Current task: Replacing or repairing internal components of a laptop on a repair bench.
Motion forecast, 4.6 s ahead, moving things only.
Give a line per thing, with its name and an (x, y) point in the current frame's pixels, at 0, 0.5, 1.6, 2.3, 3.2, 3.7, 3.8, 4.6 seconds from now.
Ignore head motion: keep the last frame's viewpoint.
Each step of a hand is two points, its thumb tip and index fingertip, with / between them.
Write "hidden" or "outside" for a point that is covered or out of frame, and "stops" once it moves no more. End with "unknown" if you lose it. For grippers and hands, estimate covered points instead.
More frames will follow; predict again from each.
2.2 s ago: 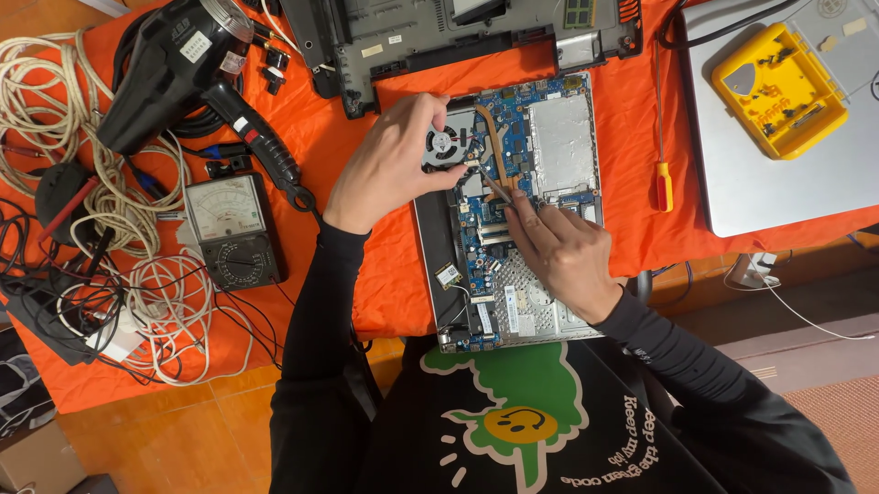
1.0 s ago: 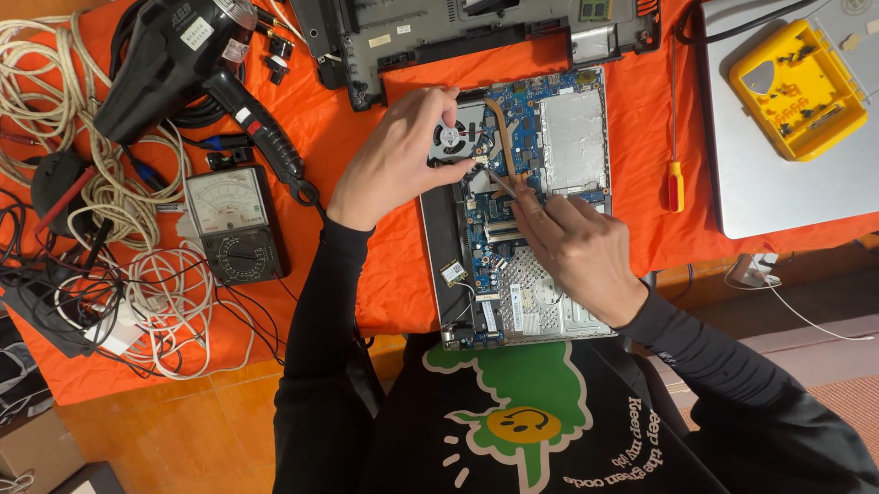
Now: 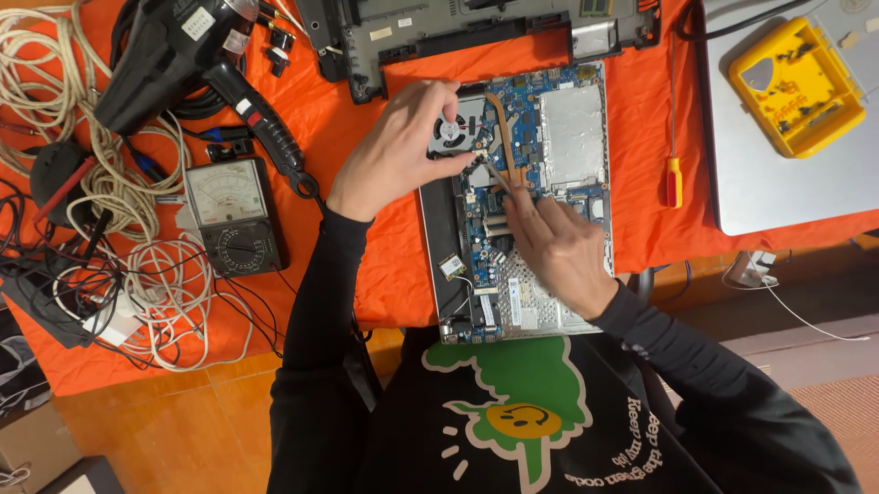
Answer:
opened laptop with blue motherboard: (516, 203) (512, 218) (494, 237) (483, 218) (472, 189) (475, 195) stops
screwdriver with translucent red handle: (510, 193) (653, 166) hidden hidden hidden hidden hidden hidden
left hand: (469, 156)/(447, 114) (459, 184)/(441, 136) (443, 360)/(453, 329) (365, 317)/(393, 295) (473, 200)/(481, 160) (515, 189)/(531, 161) (517, 190)/(533, 161) (507, 169)/(522, 162)
right hand: (513, 211)/(518, 184) (650, 165)/(659, 160) (555, 131)/(563, 95) (601, 163)/(609, 131) (605, 148)/(603, 133) (576, 145)/(573, 135) (579, 149)/(578, 137) (564, 182)/(569, 168)

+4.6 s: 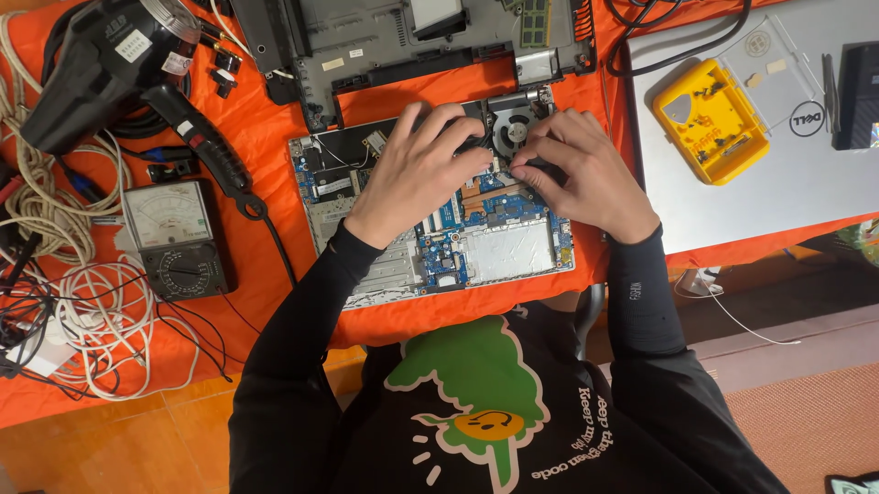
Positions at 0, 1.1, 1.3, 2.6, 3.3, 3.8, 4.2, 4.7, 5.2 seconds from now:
left hand: (464, 167)/(477, 160) (474, 172)/(479, 163) (480, 172)/(478, 163) (479, 171)/(482, 149) (478, 163)/(482, 123) (477, 167)/(472, 139) (482, 169)/(481, 150) (477, 179)/(478, 159) (480, 178)/(477, 153)
right hand: (516, 178)/(520, 164) (517, 173)/(521, 162) (517, 173)/(521, 162) (535, 169)/(529, 158) (517, 181)/(521, 158) (515, 179)/(516, 152) (512, 184)/(512, 145) (505, 185)/(505, 156) (499, 185)/(505, 153)

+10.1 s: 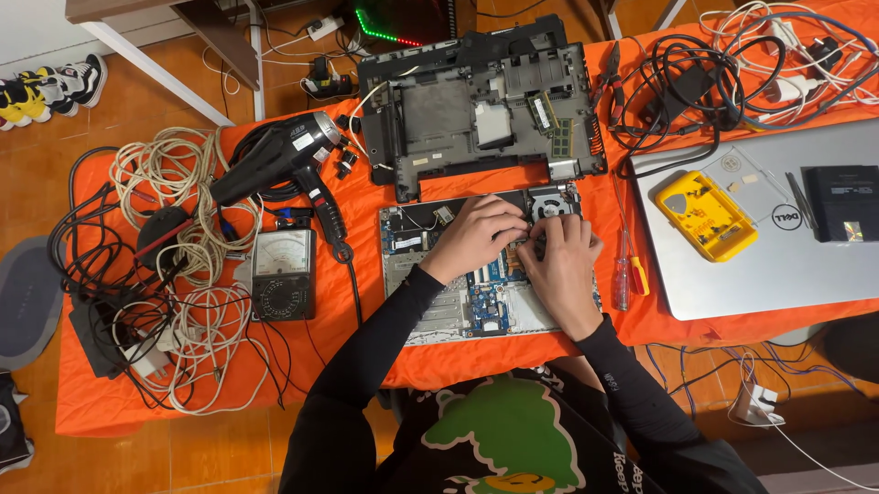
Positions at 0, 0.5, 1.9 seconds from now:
opened laptop with blue motherboard: (489, 266) (489, 266) (478, 285)
left hand: (520, 235)/(522, 230) (521, 234)/(524, 226) (351, 215)/(382, 198)
right hand: (525, 244)/(538, 232) (537, 255)/(545, 234) (564, 237)/(548, 227)

